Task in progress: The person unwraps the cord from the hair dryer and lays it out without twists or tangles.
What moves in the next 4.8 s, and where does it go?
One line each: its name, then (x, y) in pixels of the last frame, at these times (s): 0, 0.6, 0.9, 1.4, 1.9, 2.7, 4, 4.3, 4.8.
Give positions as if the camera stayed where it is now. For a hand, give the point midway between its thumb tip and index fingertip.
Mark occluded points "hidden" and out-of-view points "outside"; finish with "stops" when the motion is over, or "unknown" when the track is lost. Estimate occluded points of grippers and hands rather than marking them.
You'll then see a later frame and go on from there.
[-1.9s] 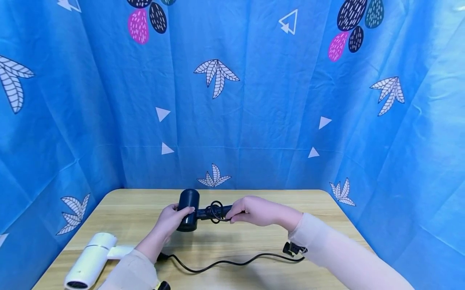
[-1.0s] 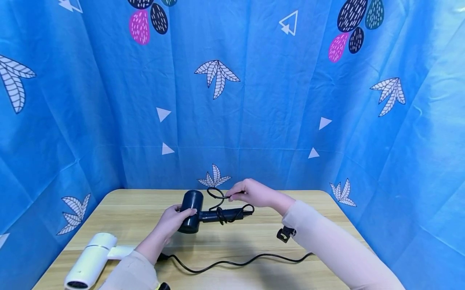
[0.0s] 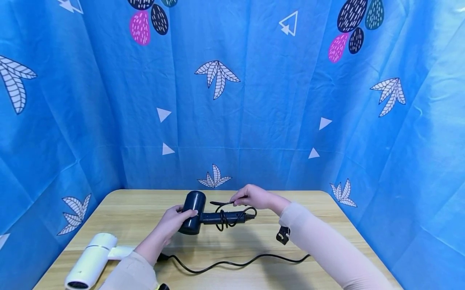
right hand: (229, 204) (231, 210) (231, 214) (232, 222) (232, 226) (231, 230) (230, 214) (230, 204) (233, 187)

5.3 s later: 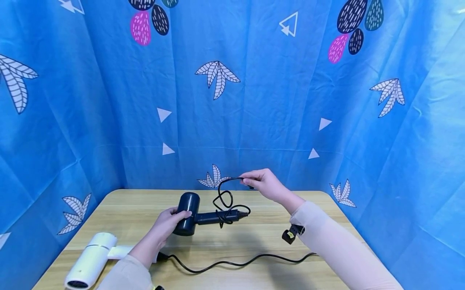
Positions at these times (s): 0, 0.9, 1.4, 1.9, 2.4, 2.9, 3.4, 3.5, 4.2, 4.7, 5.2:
black hair dryer's power cord: (225, 205) (230, 206) (235, 209) (237, 215) (239, 218) (243, 221) (247, 227) (247, 227) (249, 231) stops
right hand: (238, 181) (246, 187) (252, 198) (255, 209) (258, 216) (261, 224) (264, 229) (264, 230) (263, 230) (263, 228) (261, 225)

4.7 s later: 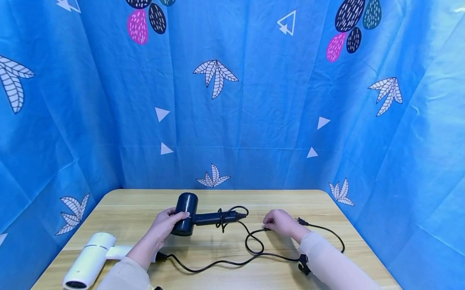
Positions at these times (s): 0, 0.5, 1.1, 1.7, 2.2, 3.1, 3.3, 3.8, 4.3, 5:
black hair dryer's power cord: (248, 230) (247, 230) (247, 230) (247, 229) (247, 232) (233, 223) (234, 223) (240, 218) (245, 208) (246, 192)
right hand: (262, 227) (260, 224) (251, 222) (241, 222) (231, 223) (227, 225) (229, 226) (236, 221) (241, 210) (246, 192)

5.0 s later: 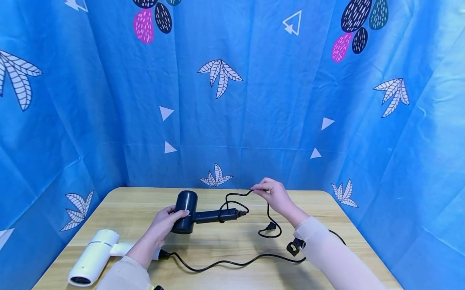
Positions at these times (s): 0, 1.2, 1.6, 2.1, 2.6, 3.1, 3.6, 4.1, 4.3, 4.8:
black hair dryer: (191, 215) (191, 213) (189, 213) (187, 213) (186, 214) (184, 215) (181, 217) (175, 218) (172, 220) (166, 221)
black hair dryer's power cord: (249, 192) (253, 199) (254, 204) (255, 208) (258, 206) (262, 202) (267, 200) (271, 199) (273, 199) (276, 197)
left hand: (180, 209) (180, 208) (179, 208) (176, 208) (174, 209) (172, 210) (170, 211) (163, 212) (160, 213) (154, 213)
right hand: (249, 192) (252, 199) (252, 204) (257, 207) (262, 201) (269, 193) (275, 184) (283, 180) (285, 179) (290, 180)

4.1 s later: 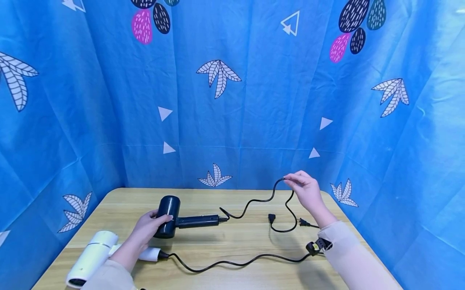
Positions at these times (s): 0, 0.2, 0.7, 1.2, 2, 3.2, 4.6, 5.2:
black hair dryer: (174, 219) (171, 220) (165, 221) (161, 221) (158, 223) (157, 227) stops
black hair dryer's power cord: (270, 199) (272, 199) (275, 197) (276, 200) (277, 210) (272, 227) (271, 236) (271, 233)
left hand: (162, 213) (159, 214) (153, 214) (149, 214) (145, 216) (146, 220) (143, 218) (140, 218)
right hand: (282, 180) (284, 179) (289, 180) (292, 186) (301, 200) (297, 219) (297, 237) (299, 232)

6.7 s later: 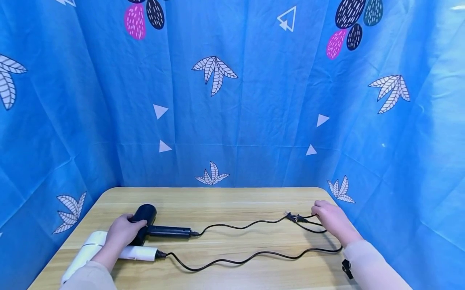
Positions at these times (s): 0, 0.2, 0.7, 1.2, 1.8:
black hair dryer's power cord: (272, 222) (272, 224) (271, 234) (271, 234) (268, 233)
right hand: (313, 216) (312, 220) (307, 230) (303, 231) (301, 230)

